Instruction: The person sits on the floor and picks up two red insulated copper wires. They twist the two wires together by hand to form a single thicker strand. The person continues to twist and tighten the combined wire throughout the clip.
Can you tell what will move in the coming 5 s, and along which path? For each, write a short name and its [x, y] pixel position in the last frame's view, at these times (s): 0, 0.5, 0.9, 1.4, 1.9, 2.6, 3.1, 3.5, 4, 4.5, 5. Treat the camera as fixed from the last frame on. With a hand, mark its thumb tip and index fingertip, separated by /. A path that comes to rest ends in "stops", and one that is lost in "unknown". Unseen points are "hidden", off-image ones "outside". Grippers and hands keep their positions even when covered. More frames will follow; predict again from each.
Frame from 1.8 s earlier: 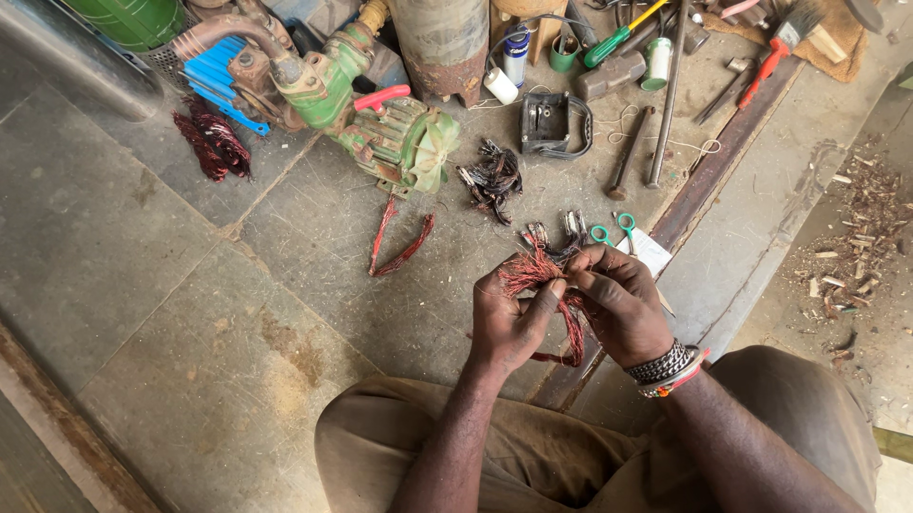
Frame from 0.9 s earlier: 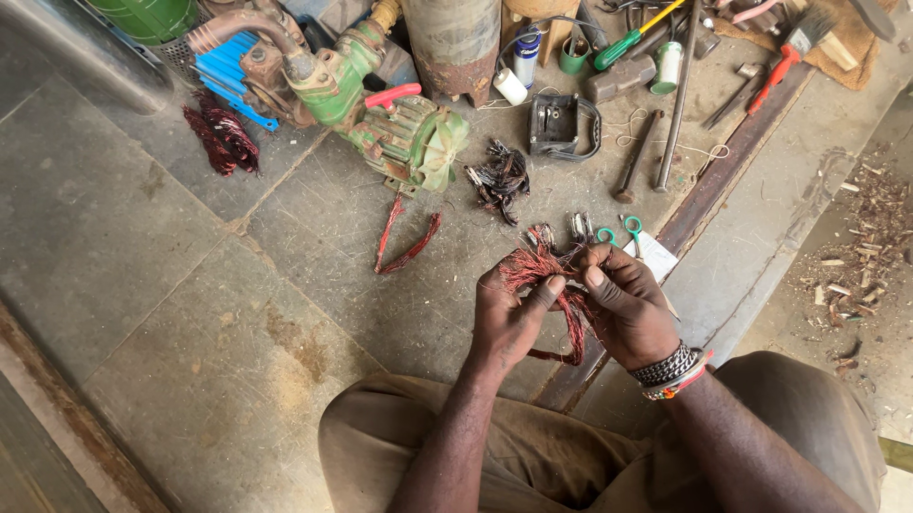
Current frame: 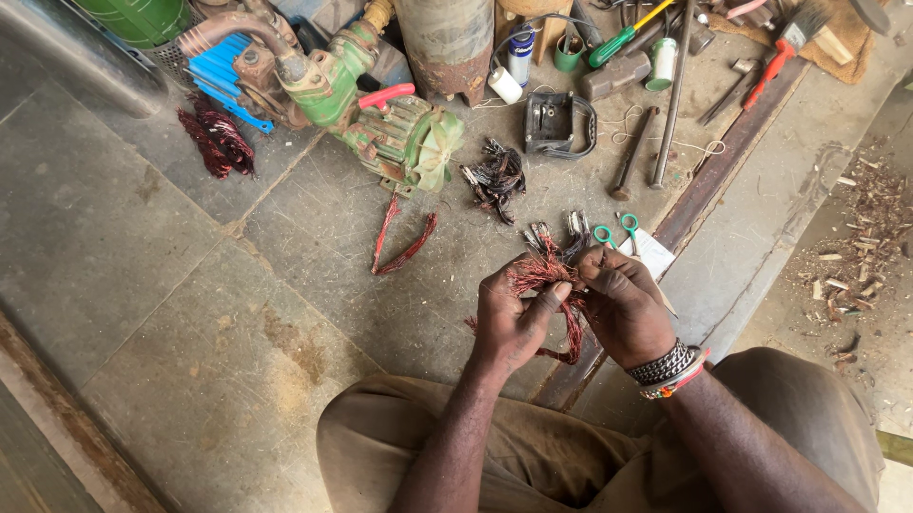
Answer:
left hand: [564, 284]/[564, 273] [565, 287]/[566, 269] [555, 279]/[554, 270] [533, 265]/[543, 262] [524, 258]/[534, 261] [535, 260]/[544, 263] [559, 284]/[554, 263] [563, 287]/[554, 261] [558, 281]/[557, 264] [556, 281]/[553, 264] [564, 289]/[552, 257]
right hand: [592, 271]/[587, 270] [585, 273]/[578, 268] [575, 280]/[569, 278] [600, 270]/[585, 264] [572, 294]/[574, 292] [573, 302]/[577, 296] [579, 287]/[572, 273] [577, 282]/[573, 277] [583, 273]/[577, 273] [596, 259]/[577, 257] [580, 277]/[572, 279]

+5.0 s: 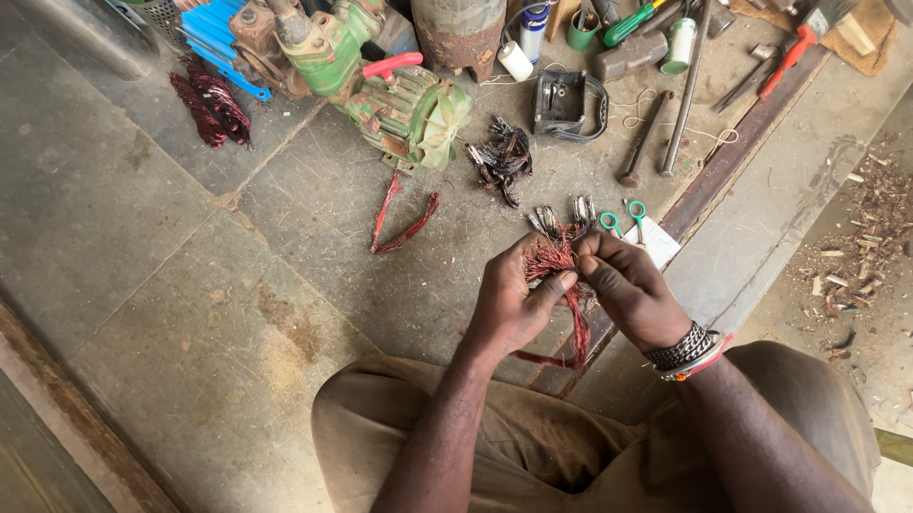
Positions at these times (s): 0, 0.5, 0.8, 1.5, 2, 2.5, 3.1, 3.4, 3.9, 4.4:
left hand: [569, 274]/[558, 241] [578, 279]/[576, 259] [572, 275]/[562, 247] [572, 278]/[572, 255] [575, 283]/[574, 260] [569, 280]/[569, 255] stops
right hand: [587, 263]/[578, 265] [598, 272]/[596, 270] [585, 276]/[578, 266] [597, 273]/[588, 270] [596, 282]/[590, 279] [589, 278]/[585, 271] [584, 280]/[579, 266] [579, 280]/[573, 275] [590, 272]/[585, 272] [588, 274]/[580, 265]

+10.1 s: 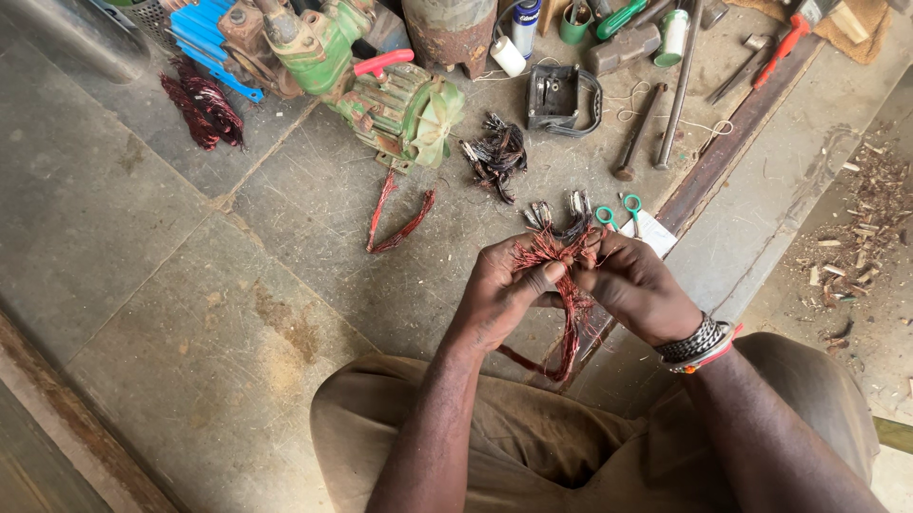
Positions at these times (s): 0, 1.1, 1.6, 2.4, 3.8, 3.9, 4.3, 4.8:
right hand: [585, 283]/[570, 263] [584, 290]/[576, 255] [586, 275]/[565, 252] [591, 264]/[577, 253] [583, 267]/[569, 252] [586, 269]/[568, 251] [585, 266]/[570, 251] [609, 281]/[583, 257]

